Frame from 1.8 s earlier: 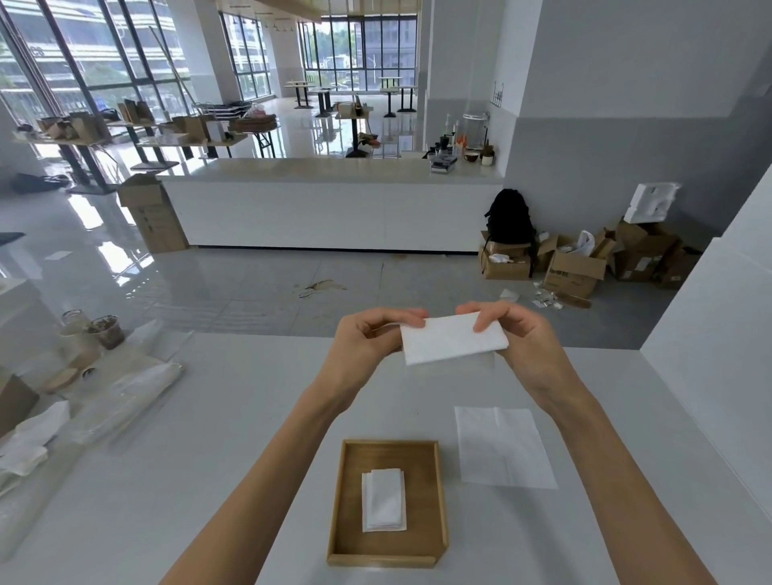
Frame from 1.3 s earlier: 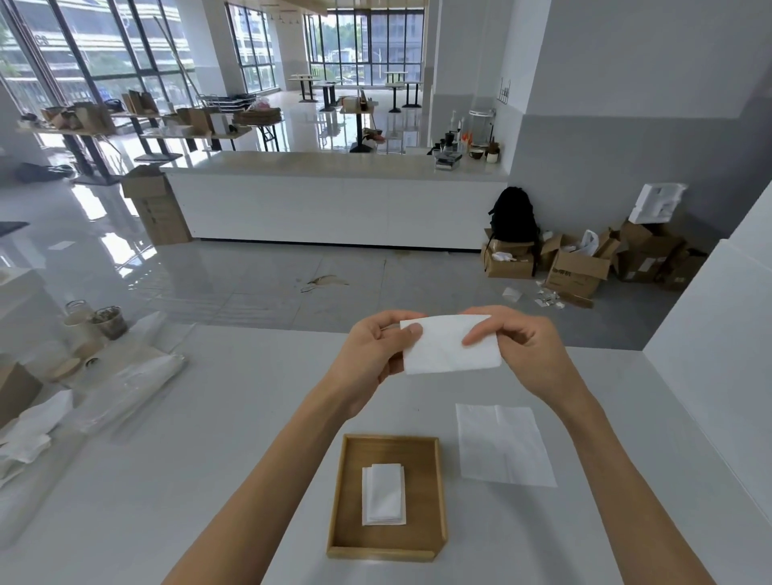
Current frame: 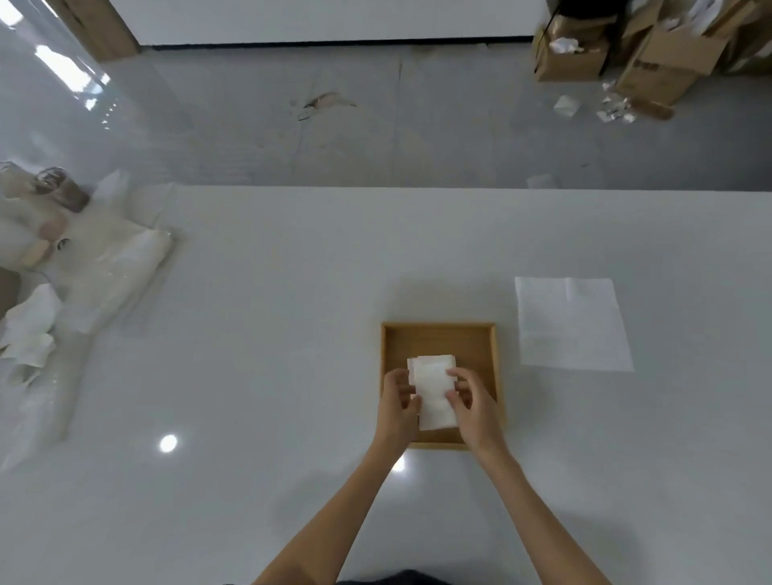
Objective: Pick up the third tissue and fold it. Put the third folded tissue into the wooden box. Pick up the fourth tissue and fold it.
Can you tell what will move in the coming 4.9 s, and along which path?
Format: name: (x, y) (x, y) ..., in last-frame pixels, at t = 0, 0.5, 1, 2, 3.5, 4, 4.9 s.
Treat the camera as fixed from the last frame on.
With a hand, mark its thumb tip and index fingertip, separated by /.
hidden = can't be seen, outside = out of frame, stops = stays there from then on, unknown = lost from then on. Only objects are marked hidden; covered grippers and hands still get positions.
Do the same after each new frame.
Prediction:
white paper tissue: (571, 323) (571, 323) (571, 323) (586, 329) (735, 408) outside outside
left hand: (413, 399)/(410, 377) (418, 400)/(420, 371) (470, 354)/(473, 349) (574, 294)/(573, 293) (584, 382)/(607, 336) unknown
right hand: (446, 391)/(446, 374) (447, 395)/(441, 373) (532, 387)/(532, 381) (574, 366)/(580, 368) outside unknown

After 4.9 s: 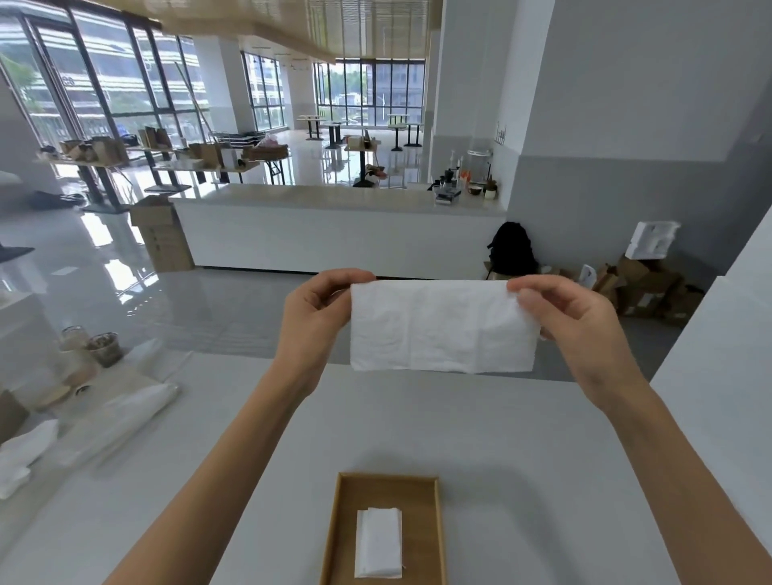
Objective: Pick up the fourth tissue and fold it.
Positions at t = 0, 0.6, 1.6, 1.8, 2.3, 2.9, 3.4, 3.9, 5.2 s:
white paper tissue: (444, 326) (476, 368) (442, 352) (439, 344) (464, 353) (450, 362) (446, 359) (456, 359) (461, 454)
left hand: (359, 293)/(367, 281) (471, 340)/(475, 356) (417, 345)/(429, 353) (411, 339)/(424, 337) (412, 333)/(438, 338) (424, 348)/(416, 316) (418, 352)/(412, 327) (412, 350)/(426, 329) (456, 440)/(476, 436)
right hand: (524, 291)/(510, 286) (472, 301)/(434, 266) (470, 347)/(461, 348) (471, 339)/(462, 338) (491, 332)/(479, 327) (498, 304)/(479, 293) (464, 347)/(463, 323) (477, 352)/(468, 352) (474, 392)/(455, 384)

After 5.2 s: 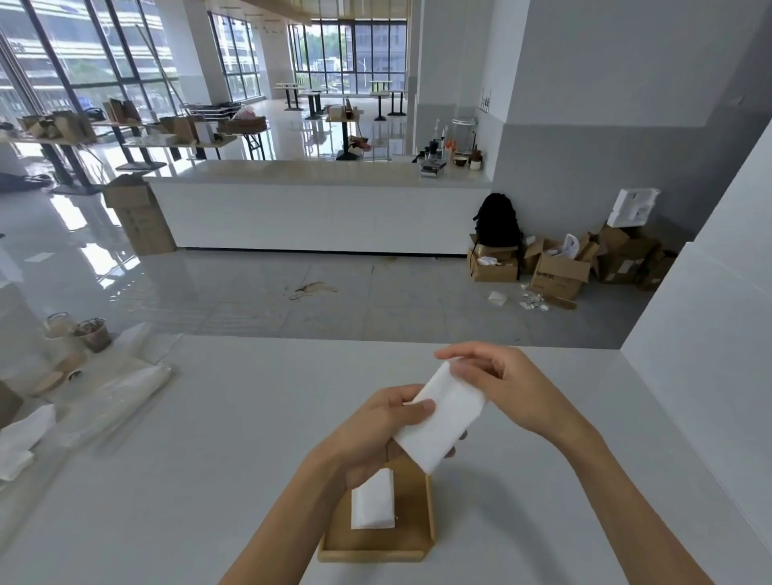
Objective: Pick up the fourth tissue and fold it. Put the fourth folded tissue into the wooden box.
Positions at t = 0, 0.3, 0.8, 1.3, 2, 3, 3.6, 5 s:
white paper tissue: (440, 414) (417, 380) (399, 355) (390, 356) (369, 389) (373, 487) (372, 491) (378, 483)
left hand: (437, 402)/(455, 398) (413, 376)/(432, 353) (387, 353)/(404, 329) (367, 357)/(372, 317) (364, 412)/(359, 360) (364, 507)/(360, 468) (364, 513)/(354, 473) (362, 490)/(362, 469)
right hand: (452, 358)/(435, 352) (428, 390)/(399, 348) (418, 340)/(412, 330) (404, 350)/(402, 319) (381, 404)/(379, 363) (390, 511)/(387, 477) (388, 512)/(394, 480) (400, 489)/(408, 472)

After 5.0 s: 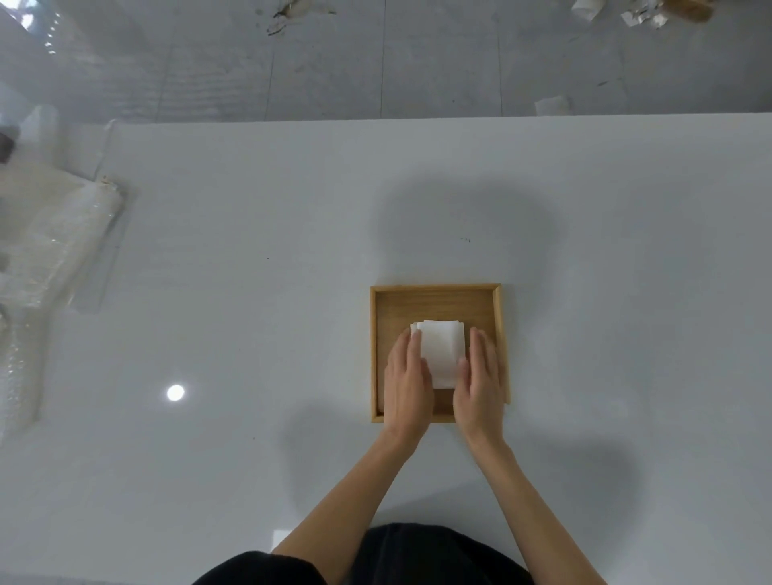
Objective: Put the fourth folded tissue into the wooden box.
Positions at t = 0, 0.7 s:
left hand: (418, 359)/(415, 330) (438, 369)/(425, 332)
right hand: (469, 358)/(479, 333) (447, 359)/(455, 328)

